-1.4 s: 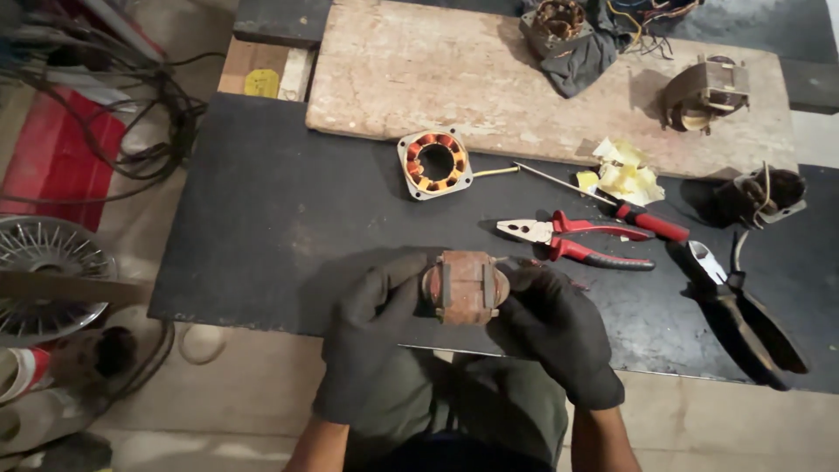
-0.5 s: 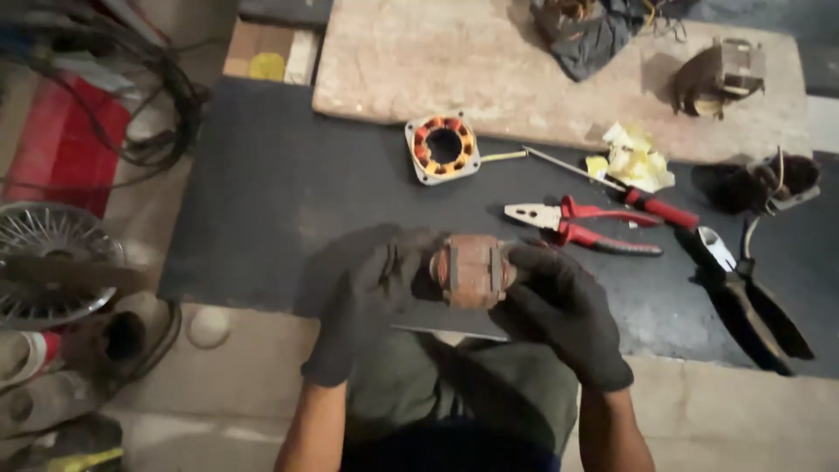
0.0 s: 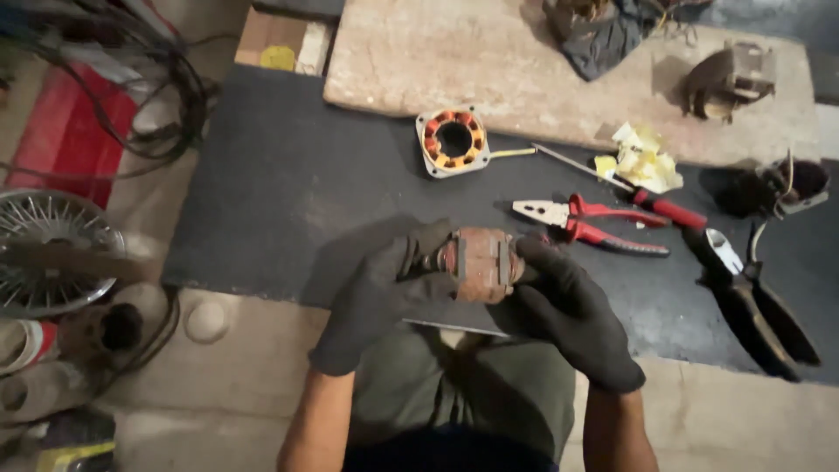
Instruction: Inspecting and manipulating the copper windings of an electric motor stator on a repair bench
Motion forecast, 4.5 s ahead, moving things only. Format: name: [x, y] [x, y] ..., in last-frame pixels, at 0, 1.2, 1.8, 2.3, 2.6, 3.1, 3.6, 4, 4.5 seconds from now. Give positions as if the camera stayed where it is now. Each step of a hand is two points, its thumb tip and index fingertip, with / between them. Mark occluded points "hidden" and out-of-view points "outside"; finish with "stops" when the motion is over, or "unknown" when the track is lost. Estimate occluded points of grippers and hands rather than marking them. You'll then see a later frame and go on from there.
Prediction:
left hand: [444, 280]/[448, 256] [407, 241]/[402, 220] [441, 276]/[444, 257] [434, 269]/[424, 242] [409, 250]/[408, 234] [422, 270]/[432, 274] [437, 274]/[428, 299] [419, 269]/[417, 268] [422, 271]/[429, 249]
right hand: [516, 291]/[519, 250] [525, 299]/[529, 246] [514, 297]/[517, 251] [519, 286]/[521, 250] [522, 272]/[526, 258] [515, 281]/[514, 260] [519, 299]/[519, 255] [532, 277]/[532, 244] [537, 273]/[540, 241]

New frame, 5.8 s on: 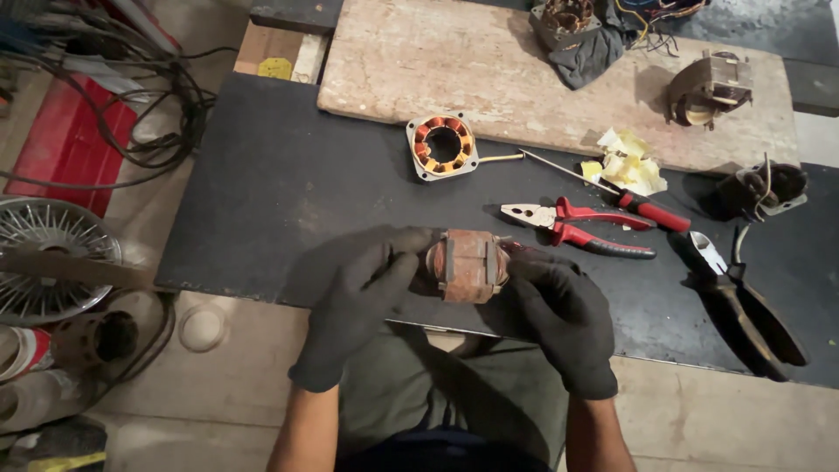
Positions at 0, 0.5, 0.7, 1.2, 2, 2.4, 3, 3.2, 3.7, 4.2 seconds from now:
left hand: [414, 254]/[428, 250] [402, 258]/[409, 235] [399, 258]/[401, 230] [402, 258]/[405, 229] [410, 258]/[410, 248] [419, 257]/[429, 256] [415, 255]/[411, 235] [408, 257]/[417, 257] [437, 266]/[436, 242] [406, 252]/[401, 248]
right hand: [511, 277]/[514, 268] [525, 274]/[528, 271] [534, 294]/[530, 275] [525, 300]/[509, 286] [548, 268]/[548, 269] [553, 272]/[554, 256] [542, 273]/[542, 257] [543, 273]/[542, 260] stops

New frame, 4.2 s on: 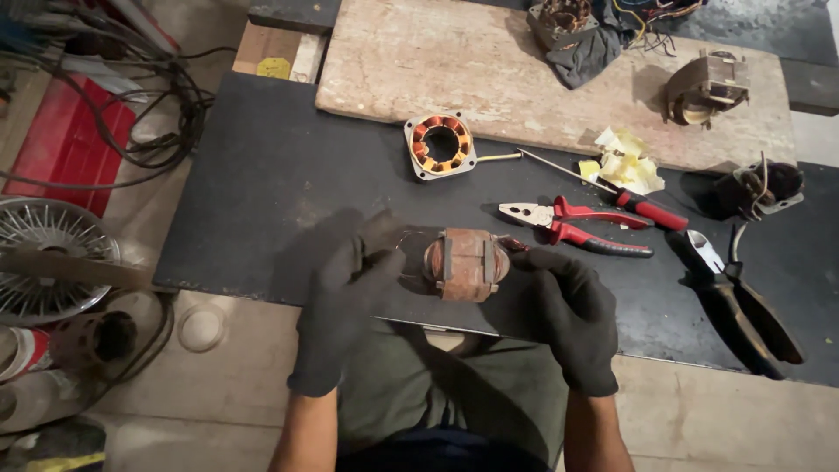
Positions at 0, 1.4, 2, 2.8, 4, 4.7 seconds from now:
left hand: [405, 249]/[400, 245] [438, 257]/[444, 253] [443, 269]/[449, 224] [392, 245]/[381, 218] [427, 261]/[426, 248] [447, 267]/[444, 245]
right hand: [539, 271]/[534, 260] [538, 270]/[532, 258] [511, 282]/[505, 250] [491, 284]/[499, 250] [547, 252]/[566, 236] [512, 271]/[516, 250]

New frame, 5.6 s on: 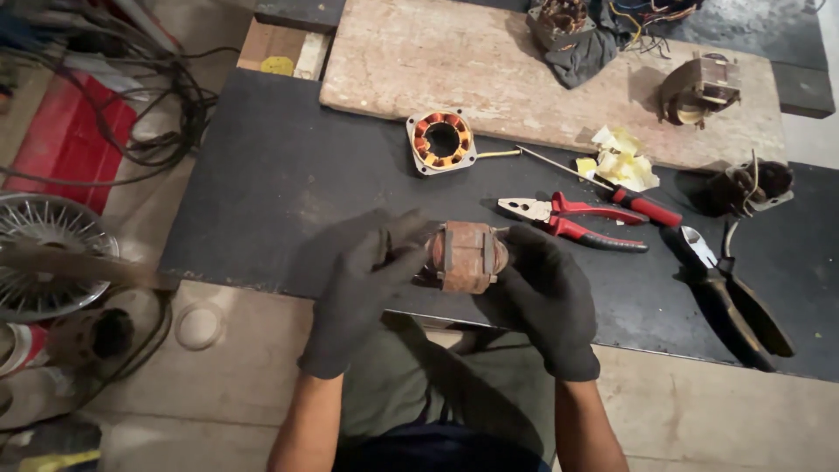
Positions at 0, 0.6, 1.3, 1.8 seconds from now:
left hand: [426, 248]/[422, 222] [440, 242]/[448, 241] [374, 255]/[366, 239] [424, 260]/[445, 232]
right hand: [496, 273]/[512, 234] [514, 264]/[521, 234] [537, 252]/[546, 233] [537, 273]/[553, 234]

